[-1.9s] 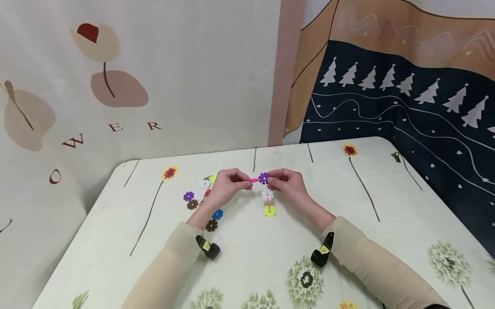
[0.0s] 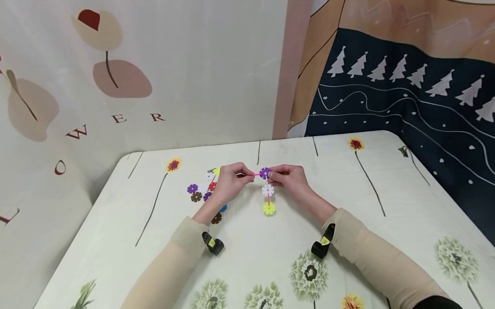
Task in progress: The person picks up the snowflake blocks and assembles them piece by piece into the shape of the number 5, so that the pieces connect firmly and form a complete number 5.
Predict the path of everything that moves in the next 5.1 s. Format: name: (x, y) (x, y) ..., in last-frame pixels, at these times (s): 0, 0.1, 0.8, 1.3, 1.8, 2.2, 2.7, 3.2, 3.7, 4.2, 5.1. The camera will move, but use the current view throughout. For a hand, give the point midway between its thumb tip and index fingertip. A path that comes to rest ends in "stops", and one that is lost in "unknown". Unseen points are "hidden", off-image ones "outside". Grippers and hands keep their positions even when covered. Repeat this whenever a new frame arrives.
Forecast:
pink snowflake block: (256, 174) (256, 175) (257, 173) (255, 169) (253, 168) (254, 169) (261, 165) (261, 165) (260, 166) (258, 166) (257, 168)
yellow snowflake block: hidden hidden hidden hidden hidden (230, 188) (230, 188) (228, 187) (229, 186) (245, 172) (249, 169)
left hand: (247, 177) (247, 177) (248, 175) (245, 170) (244, 170) (237, 173) (223, 188) (224, 187) (224, 183) (237, 169) (242, 167)
right hand: (262, 172) (262, 173) (263, 171) (254, 167) (250, 169) (252, 169) (258, 166) (259, 167) (257, 167) stops

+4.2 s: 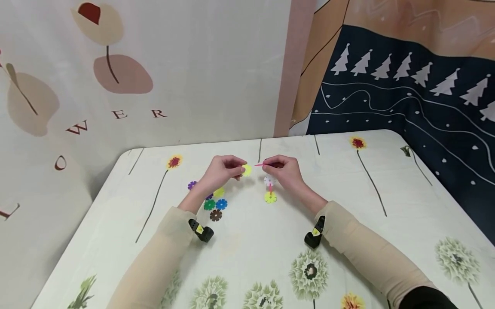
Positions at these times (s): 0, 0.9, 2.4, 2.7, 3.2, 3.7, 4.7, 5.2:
pink snowflake block: (259, 164) (258, 166) (261, 166) (261, 166) (262, 169) (264, 172) stops
yellow snowflake block: (246, 170) (251, 167) (254, 167) (254, 167) (255, 169) stops
left hand: (239, 167) (243, 164) (246, 164) (246, 164) (245, 167) (243, 169) (217, 176) (216, 177)

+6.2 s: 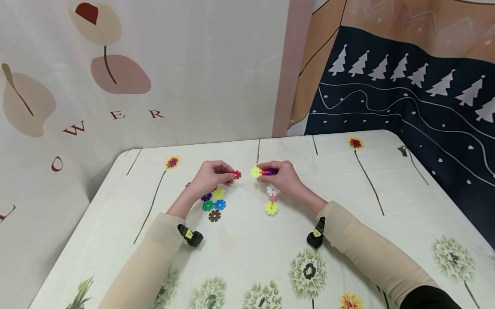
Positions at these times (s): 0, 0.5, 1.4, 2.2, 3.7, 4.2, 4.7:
red snowflake block: (236, 174) (245, 176) (245, 177) (249, 175) stops
left hand: (227, 174) (235, 177) (237, 178) (239, 177) (208, 165) (211, 168) (212, 171)

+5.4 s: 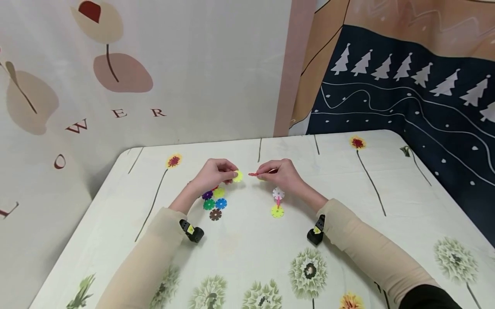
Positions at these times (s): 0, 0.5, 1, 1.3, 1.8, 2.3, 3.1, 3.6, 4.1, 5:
yellow snowflake block: hidden hidden hidden hidden hidden hidden (264, 180) (269, 184) (272, 186) (277, 184)
red snowflake block: (253, 174) (253, 175) (253, 179) (254, 180) (253, 180) (254, 178) (255, 176) (260, 179) (263, 182) (273, 176)
yellow snowflake block: (237, 176) (243, 178) (244, 180) (245, 182) (246, 182) (246, 180) (247, 175) (252, 177) (256, 179) (267, 171)
left hand: (230, 174) (237, 175) (239, 177) (240, 178) (241, 178) (241, 176) (238, 174) (242, 178) (229, 176) (206, 185)
right hand: (250, 175) (251, 176) (250, 179) (250, 181) (251, 181) (251, 179) (253, 173) (250, 174) (250, 176) (264, 168)

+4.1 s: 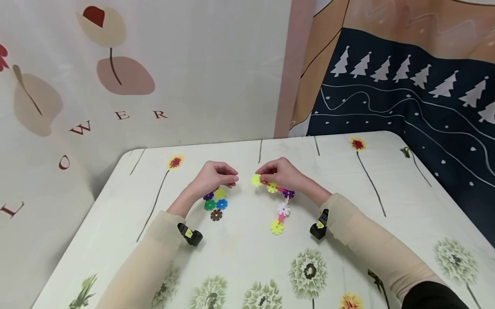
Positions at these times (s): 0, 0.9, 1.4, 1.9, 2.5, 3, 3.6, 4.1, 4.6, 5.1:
snowflake block chain assembly: (285, 197) (285, 199) (278, 195) (273, 196) (271, 198) stops
pink snowflake block: (280, 190) (283, 192) (278, 188) (274, 190) (271, 191) stops
red snowflake block: (264, 183) (273, 177) (275, 171) (272, 172) (268, 173) (267, 174) (266, 176) (266, 176) (265, 174) hidden
yellow snowflake block: (257, 180) (268, 172) (273, 163) (271, 165) (266, 166) stops
red snowflake block: hidden (214, 185) (213, 185) (232, 176) (252, 171) (256, 168) stops
left hand: (230, 177) (207, 186) (207, 186) (222, 175) (242, 170) (246, 169) stops
right hand: (251, 177) (264, 169) (271, 163) (269, 164) (264, 165) (263, 165) (262, 167) (262, 167) (261, 165) (253, 165)

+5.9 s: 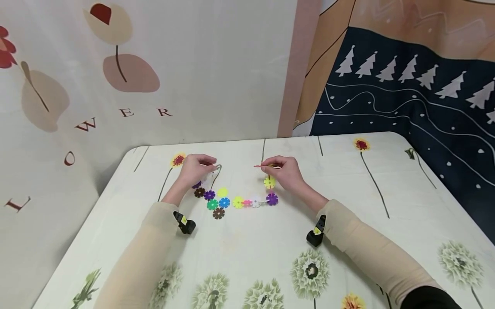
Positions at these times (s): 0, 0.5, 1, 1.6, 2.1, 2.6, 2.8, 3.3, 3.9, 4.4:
white snowflake block: (214, 172) (214, 172) (213, 174) (223, 176) (241, 172) (248, 170) stops
left hand: (209, 164) (206, 171) (208, 175) (215, 171) (234, 168) (241, 166) stops

